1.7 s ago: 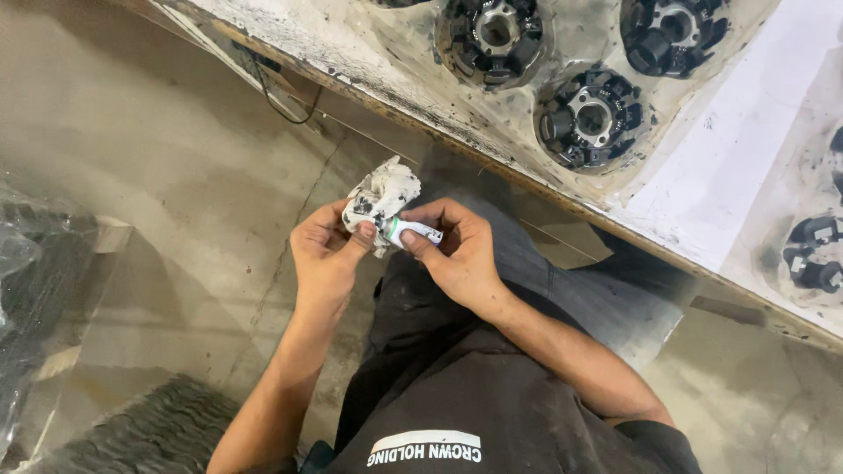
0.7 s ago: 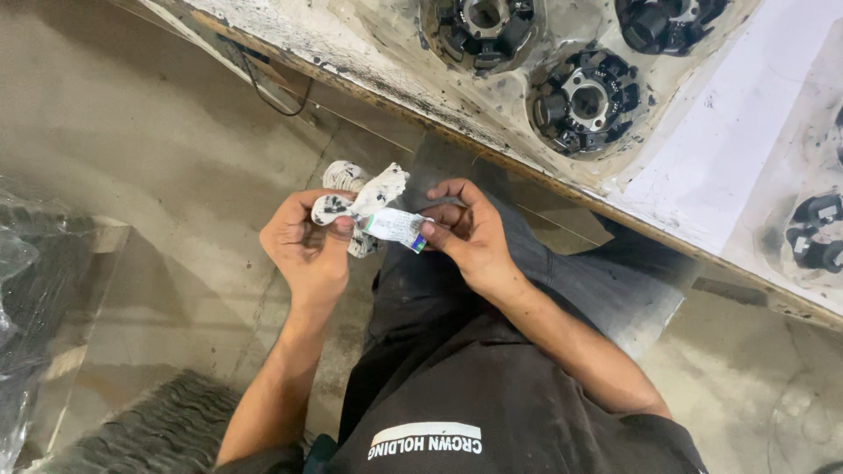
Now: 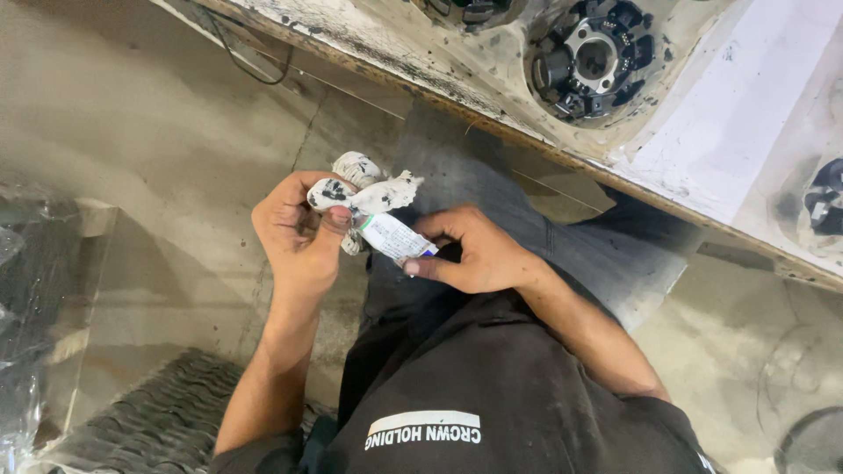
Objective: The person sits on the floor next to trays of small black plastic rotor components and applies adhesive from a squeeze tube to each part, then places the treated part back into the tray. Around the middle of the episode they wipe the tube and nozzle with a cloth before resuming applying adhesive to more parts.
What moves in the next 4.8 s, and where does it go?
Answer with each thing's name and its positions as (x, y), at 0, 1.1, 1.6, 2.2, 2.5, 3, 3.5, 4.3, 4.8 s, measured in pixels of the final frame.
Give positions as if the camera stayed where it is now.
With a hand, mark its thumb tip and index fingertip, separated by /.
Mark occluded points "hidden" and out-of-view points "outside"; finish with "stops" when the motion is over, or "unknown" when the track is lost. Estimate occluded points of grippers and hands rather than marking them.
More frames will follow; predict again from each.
white and blue adhesive tube: (394, 240) (408, 241) (418, 237) (420, 231) (414, 235) (418, 233) (422, 243) (406, 254) (402, 267)
stained white cloth: (361, 194) (379, 193) (390, 195) (392, 191) (383, 190) (381, 190) (389, 196) (379, 199) (374, 209)
left hand: (349, 201)/(344, 191) (375, 204)/(370, 194) (387, 205)/(380, 194) (393, 201)/(384, 190) (382, 199)/(375, 188) (378, 201)/(372, 191) (387, 210)/(379, 198) (355, 200)/(358, 186) (356, 217)/(359, 201)
right hand: (414, 269)/(411, 253) (421, 243)/(414, 252) (412, 264)/(413, 262) (418, 249)/(417, 258) (427, 236)/(424, 239) (433, 246)/(428, 235) (440, 260)/(425, 258) (453, 273)/(437, 265) (434, 310)/(434, 300)

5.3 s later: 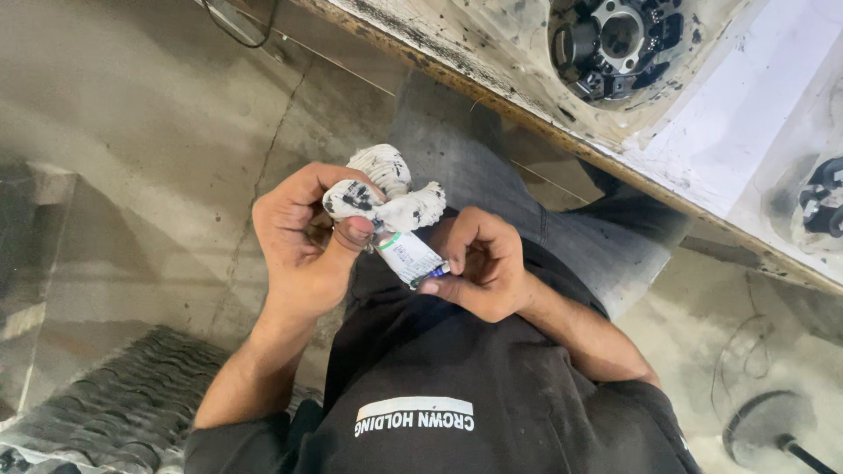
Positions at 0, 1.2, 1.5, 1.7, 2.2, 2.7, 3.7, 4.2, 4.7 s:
white and blue adhesive tube: (408, 257) (414, 270) (415, 264) (410, 254) (429, 221) (435, 191) (465, 180) (501, 183) (499, 187)
stained white cloth: (382, 198) (398, 207) (394, 204) (382, 194) (384, 183) (379, 165) (398, 194) outside outside
left hand: (372, 216)/(368, 198) (373, 207)/(385, 192) (374, 215)/(379, 193) (364, 215)/(365, 191) (395, 210)/(381, 194) (380, 184)/(370, 172) (368, 163)/(372, 155) outside outside
right hand: (429, 288)/(462, 264) (434, 347)/(413, 309) (427, 327)/(420, 294) (418, 311)/(417, 257) (440, 245)/(428, 201) (441, 217)/(449, 171) (473, 204)/(472, 163) (527, 200)/(499, 163) (527, 205)/(496, 169)

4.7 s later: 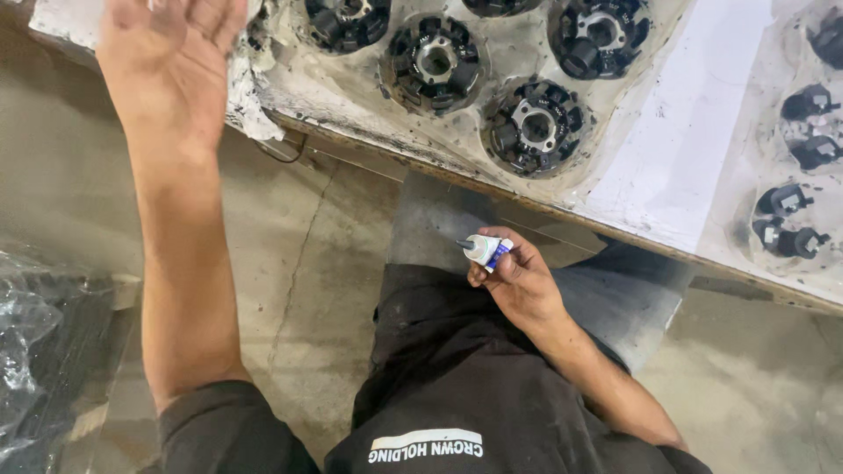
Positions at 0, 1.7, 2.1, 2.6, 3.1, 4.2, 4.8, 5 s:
white and blue adhesive tube: (487, 250) outside (838, 314) (815, 308) (753, 318) (721, 306) (725, 312) (727, 313)
small black plastic component: hidden hidden (838, 36) (693, 235) (657, 232) (666, 265) stops
left hand: outside (760, 72)/(781, 54) (811, 59)/outside (696, 261)/(696, 199) (669, 262)/(671, 207) (664, 278)/(668, 249) (653, 276)/(662, 253) (652, 275)/(660, 254)
right hand: (512, 262)/(484, 236) outside outside (807, 329)/(832, 310) (729, 332)/(780, 320) (703, 310)/(752, 307) (709, 313)/(749, 318) (710, 313)/(751, 321)

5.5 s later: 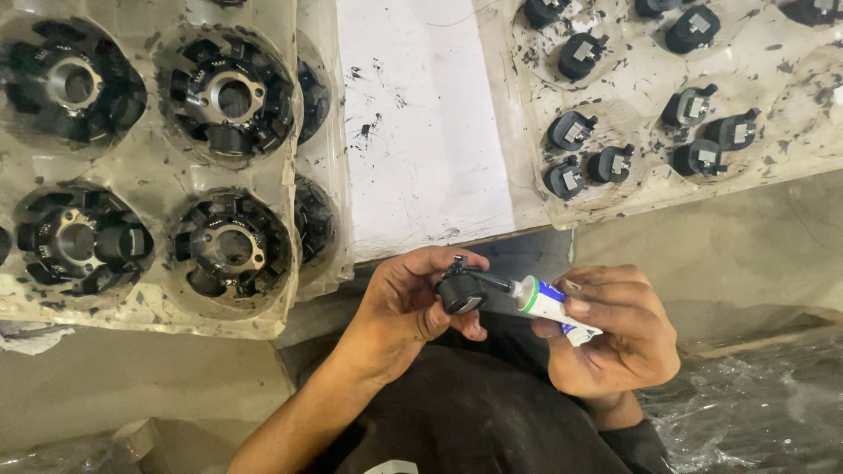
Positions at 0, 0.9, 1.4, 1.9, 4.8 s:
white and blue adhesive tube: (551, 304) (557, 313) (545, 317) (548, 320) (586, 266)
small black plastic component: (461, 291) (455, 262) (462, 264) (461, 264) hidden
left hand: (441, 310)/(467, 263) (455, 277)/(449, 231) (454, 283)/(456, 232) (460, 281)/(452, 233) outside
right hand: (536, 309)/(576, 302) (552, 314)/(589, 315) (535, 323)/(570, 322) (535, 329)/(571, 330) (581, 278)/(614, 266)

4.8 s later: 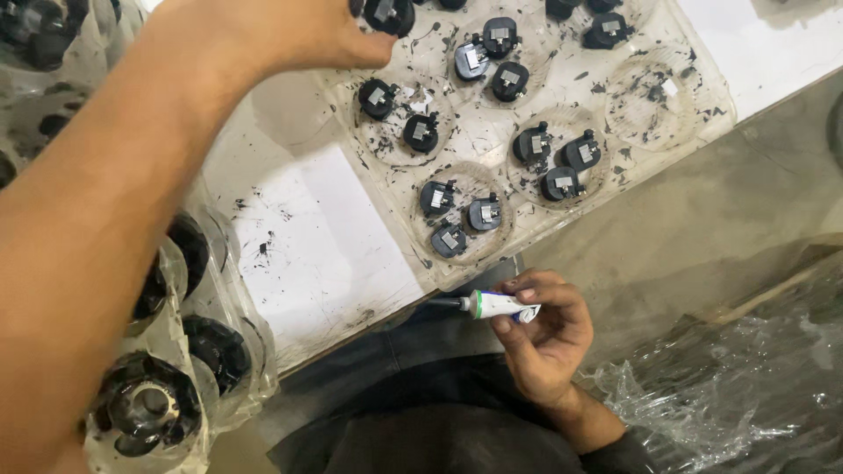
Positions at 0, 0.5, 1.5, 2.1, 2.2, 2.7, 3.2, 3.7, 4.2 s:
white and blue adhesive tube: (499, 305) (487, 308) (469, 362) (467, 352) (466, 351) (465, 354) (467, 349) (464, 341) (476, 350)
small black plastic component: (389, 13) (277, 399) (346, 346) (352, 331) (353, 330) (355, 327) (383, 340) (378, 335) (374, 350)
left hand: (368, 69)/(328, 42) (310, 410)/(262, 341) (376, 352)/(349, 305) (388, 343)/(357, 292) (387, 343)/(356, 292) (393, 341)/(364, 293) (401, 356)/(397, 305) (386, 355)/(396, 305) (366, 369)/(401, 317)
right hand: (499, 318)/(524, 299) (485, 324)/(520, 305) (464, 378)/(496, 376) (466, 362)/(492, 362) (466, 359)/(493, 361) (467, 366)/(492, 368) (462, 359)/(499, 363) (459, 350)/(499, 352) (480, 360)/(522, 359)

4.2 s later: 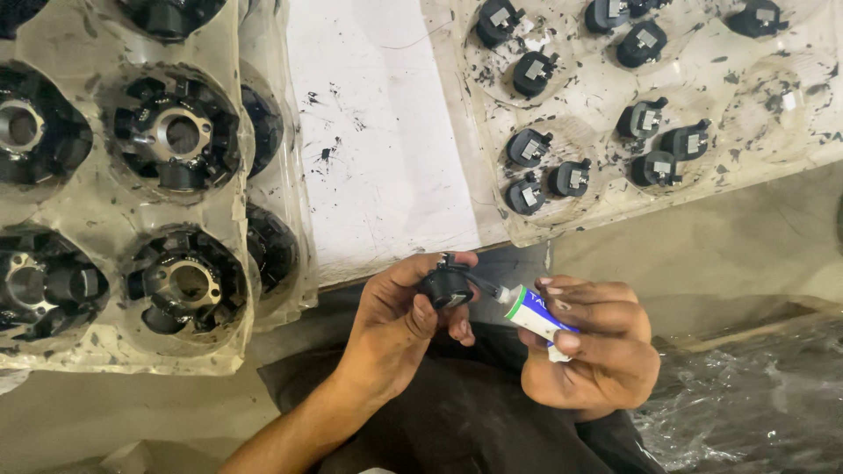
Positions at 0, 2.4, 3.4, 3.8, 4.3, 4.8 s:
white and blue adhesive tube: (535, 315) (553, 280) (544, 330) (538, 330) (541, 332) (552, 326)
small black plastic component: (447, 287) hidden outside hidden hidden hidden
small black plastic component: hidden outside (435, 277) (435, 277) (435, 274) (445, 277)
left hand: (425, 305)/(460, 264) outside (440, 287)/(438, 237) (448, 295)/(445, 238) (450, 296)/(443, 236) (461, 303)/(453, 243)
right hand: (536, 325)/(586, 333) (552, 297)/(583, 276) (527, 331)/(588, 349) (529, 333)/(571, 349) (532, 335)/(567, 351) (545, 326)/(602, 345)

